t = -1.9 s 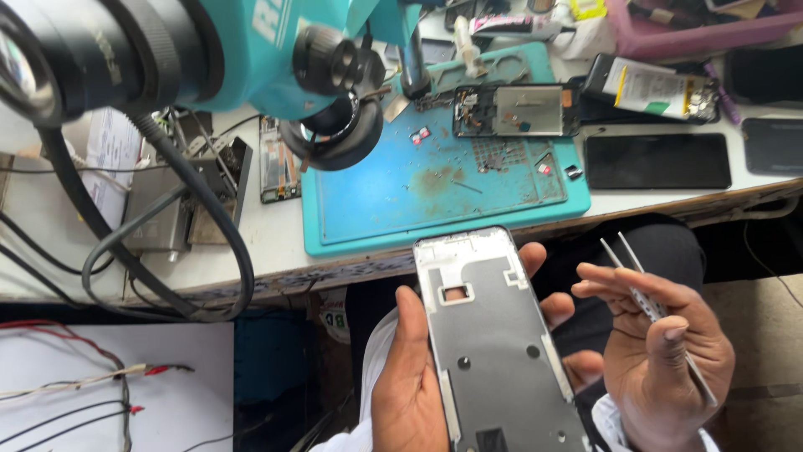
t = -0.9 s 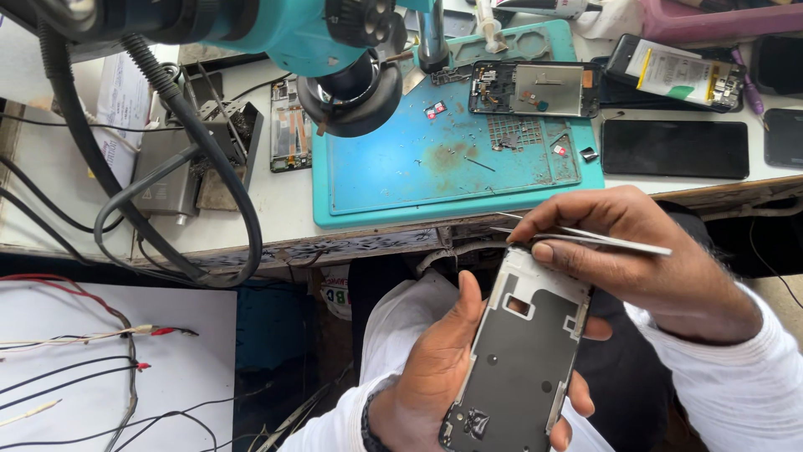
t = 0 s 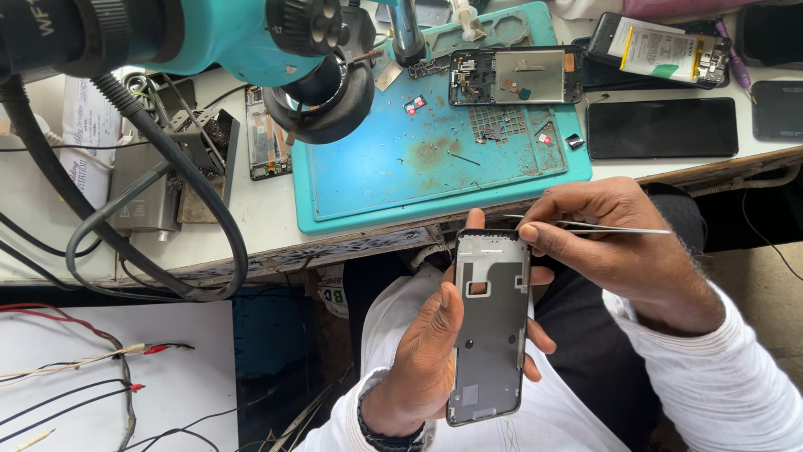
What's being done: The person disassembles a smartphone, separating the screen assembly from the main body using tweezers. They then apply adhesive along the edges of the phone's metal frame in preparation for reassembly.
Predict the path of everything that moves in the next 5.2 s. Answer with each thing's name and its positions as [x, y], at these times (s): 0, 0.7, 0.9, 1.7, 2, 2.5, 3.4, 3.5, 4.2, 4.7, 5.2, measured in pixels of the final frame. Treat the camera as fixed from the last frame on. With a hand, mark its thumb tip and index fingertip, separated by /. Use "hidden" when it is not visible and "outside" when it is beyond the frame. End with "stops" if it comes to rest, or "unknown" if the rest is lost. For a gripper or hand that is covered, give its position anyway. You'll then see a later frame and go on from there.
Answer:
gray metal phone frame: [491, 324] [450, 261] [505, 291] [485, 280] [486, 280] [483, 281] [495, 277] [493, 278] [399, 259] [404, 251] [488, 232]
metal tweezers: [590, 227] [581, 282] [647, 243] [597, 241] [584, 234] [581, 235] [539, 323] [562, 276] [588, 311] [511, 232] [580, 221]
left hand: [438, 283]/[471, 216] [415, 316]/[368, 222] [377, 368]/[406, 235] [442, 240]/[496, 192] [441, 239]/[496, 205] [442, 242]/[503, 210] [456, 239]/[499, 205] [455, 236]/[495, 203] [369, 268]/[379, 210] [406, 312]/[365, 234] [263, 200]/[245, 173]
right hand: [527, 239]/[524, 241] [553, 276]/[539, 236] [597, 242]/[589, 210] [553, 217]/[570, 204] [542, 213]/[556, 201] [540, 215]/[555, 204] [509, 295]/[521, 290] [502, 284]/[513, 278] [548, 320]/[548, 268] [478, 284]/[477, 228] [552, 266]/[548, 219]

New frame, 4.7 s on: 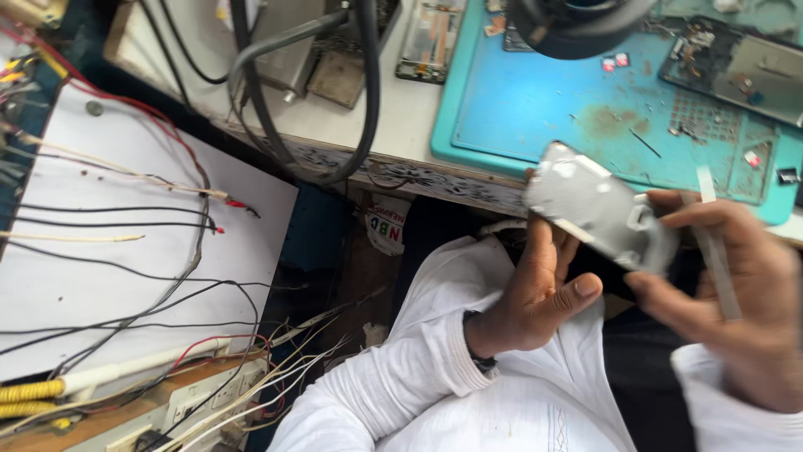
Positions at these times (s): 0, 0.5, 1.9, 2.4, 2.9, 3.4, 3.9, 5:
gray metal phone frame: [597, 211] [687, 233] outside [781, 190] [574, 158] [582, 150] stops
metal tweezers: [716, 245] outside outside outside [662, 169] [653, 277] [651, 311] [648, 264]
phone screen assembly with orange flex cables: [432, 28] [432, 28] [435, 11] [430, 19] [435, 170] [532, 238] [512, 246] [521, 243]
left hand: [580, 274]/[545, 175] [434, 95]/[426, 57] [434, 19]/[407, 5] [408, 27]/[400, 23] [410, 207]/[413, 168] [494, 290]/[494, 237] [457, 231]/[550, 218] [468, 226]/[549, 192]
right hand: [633, 281]/[671, 223] [729, 300]/[769, 249] outside outside [619, 207]/[634, 162] [580, 284]/[628, 250] [557, 294]/[609, 283] [576, 237]/[629, 245]

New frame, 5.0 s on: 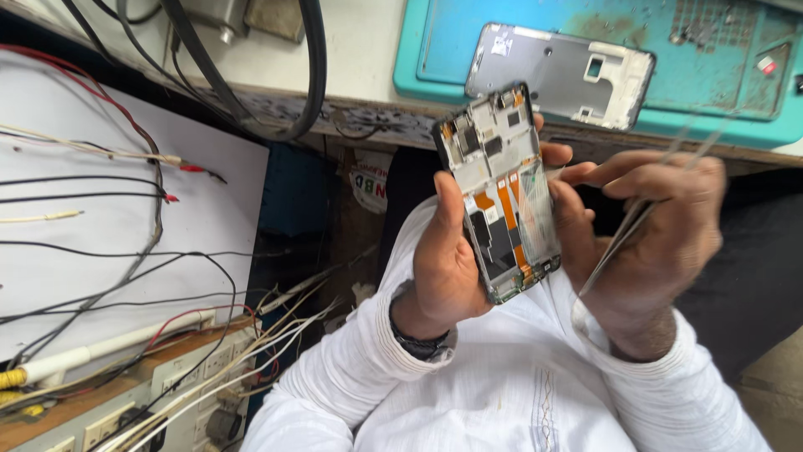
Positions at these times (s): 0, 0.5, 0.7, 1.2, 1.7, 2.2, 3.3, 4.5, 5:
metal tweezers: [644, 207] [634, 285] [624, 269] [688, 230] [670, 280] [647, 294] [652, 303] [712, 296] [680, 311]
phone screen assembly with orange flex cables: [498, 195] [505, 185] [507, 188] [537, 196] [558, 203] [570, 201] [576, 210] [608, 221] [622, 222]
left hand: [433, 180]/[527, 130] [442, 174]/[529, 140] [443, 174]/[536, 136] [471, 155]/[584, 145] [495, 171]/[592, 158] [517, 173]/[605, 157] [531, 230]/[613, 159] [572, 251]/[644, 167] [592, 258]/[661, 170]
right hand: [560, 182]/[622, 187] [505, 282]/[606, 243] [542, 250]/[603, 236] [588, 224]/[668, 209] [563, 267]/[642, 267] [551, 256]/[620, 277] [566, 261]/[646, 295] [583, 274]/[690, 285] [574, 277]/[666, 304]

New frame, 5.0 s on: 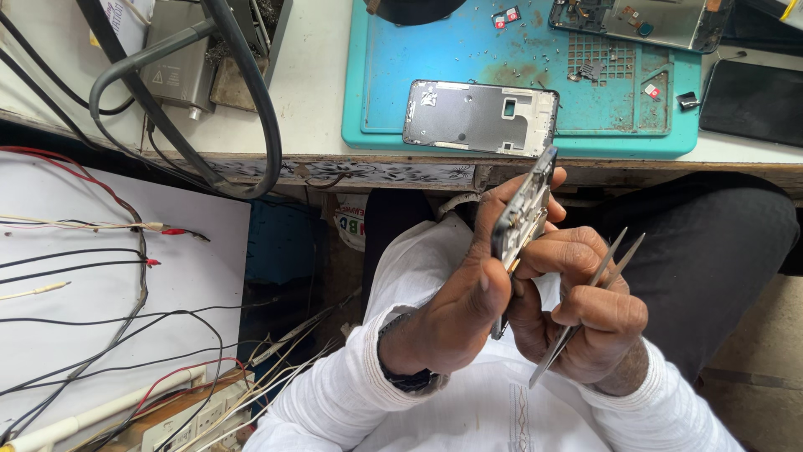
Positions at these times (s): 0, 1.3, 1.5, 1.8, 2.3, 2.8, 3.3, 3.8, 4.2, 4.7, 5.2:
metal tweezers: [583, 305] [583, 291] [587, 293] [580, 299] [608, 282] [585, 284] [613, 279] [606, 285] [617, 299] [577, 289] [574, 286]
phone screen assembly with orange flex cables: [519, 235] [519, 221] [523, 219] [513, 218] [520, 216] [526, 220] [518, 224] [534, 216] [528, 229] [528, 221] [523, 219]
left hand: [478, 267]/[547, 188] [514, 236]/[562, 209] [512, 235]/[564, 209] [505, 229]/[555, 213] [508, 236]/[538, 186] [512, 230]/[541, 182] [503, 227]/[538, 185] [516, 243]/[542, 194] [502, 257]/[546, 198] [501, 258]/[545, 188] [501, 252]/[540, 192]
right hand: [499, 288]/[568, 301] [512, 255]/[566, 280] [515, 257]/[567, 284] [510, 263]/[558, 306] [510, 264]/[588, 274] [508, 253]/[565, 274] [511, 266]/[582, 278] [510, 259]/[579, 278] [514, 281]/[589, 295] [506, 258]/[560, 279] [503, 261]/[548, 291]

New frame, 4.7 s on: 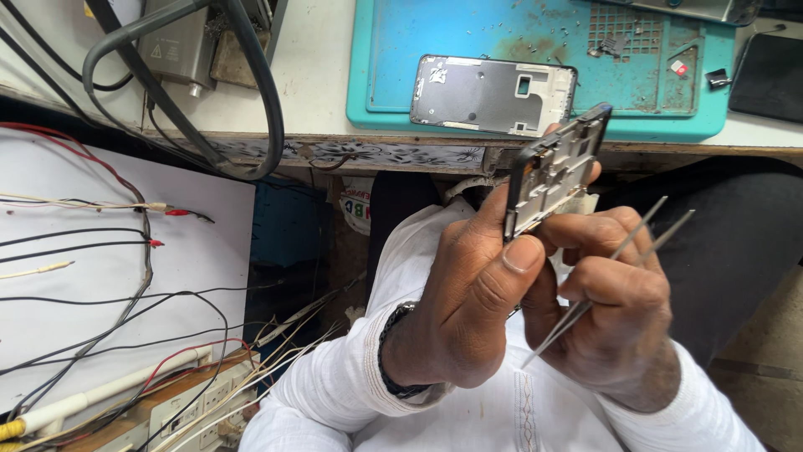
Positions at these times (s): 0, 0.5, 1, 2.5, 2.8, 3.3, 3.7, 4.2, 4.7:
metal tweezers: [602, 282] [597, 278] [633, 282] [611, 347] [776, 302] [752, 308] [605, 310] [603, 314] [617, 323]
phone screen assembly with orange flex cables: [552, 207] [545, 205] [551, 200] [489, 170] [484, 179] [534, 195] [528, 198] [535, 200] [539, 201]
left hand: [524, 248]/[573, 171] [519, 240]/[564, 175] [525, 230]/[568, 173] [467, 182]/[511, 121] [484, 182]/[517, 130] [552, 213]/[568, 154] [537, 176]/[572, 156] [461, 156]/[566, 135] [475, 173]/[566, 137]
right hand: [524, 246]/[585, 271] [521, 249]/[569, 283] [526, 246]/[592, 275] [520, 311]/[589, 337] [669, 256]/[746, 263] [610, 304]/[718, 287] [516, 270]/[584, 293] [514, 271]/[578, 308] [520, 280]/[594, 313]

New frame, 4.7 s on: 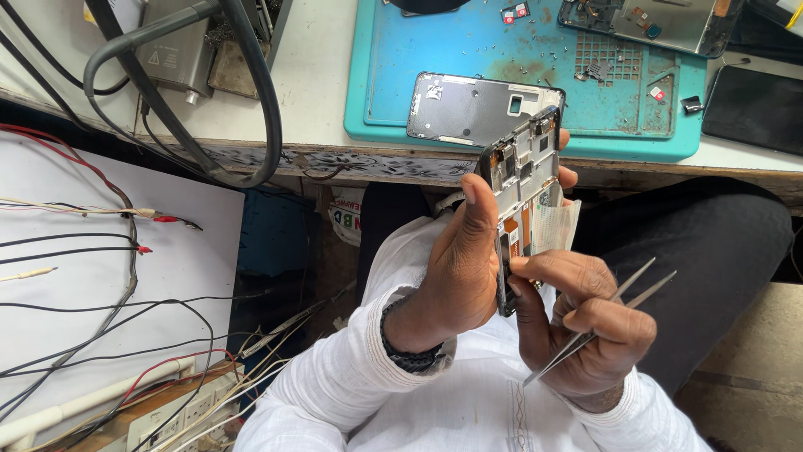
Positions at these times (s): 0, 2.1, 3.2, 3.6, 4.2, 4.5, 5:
metal tweezers: [596, 323] [572, 299] [607, 260] [625, 263] [663, 305] [638, 317] [601, 336]
phone screen assembly with orange flex cables: [523, 210] hidden [523, 223] [534, 224] [524, 238] [496, 238] [491, 234]
left hand: [464, 183]/[546, 151] [597, 222]/[569, 124] [504, 203]/[482, 114] [511, 232]/[491, 116] [456, 224]/[507, 109] [419, 188]/[465, 123] [494, 237]/[458, 124]
right hand: [507, 285]/[575, 313] [546, 297]/[557, 270] [563, 255]/[543, 211] [574, 263]/[548, 194] [565, 283]/[603, 190] [522, 338]/[580, 241] [528, 346]/[533, 274]

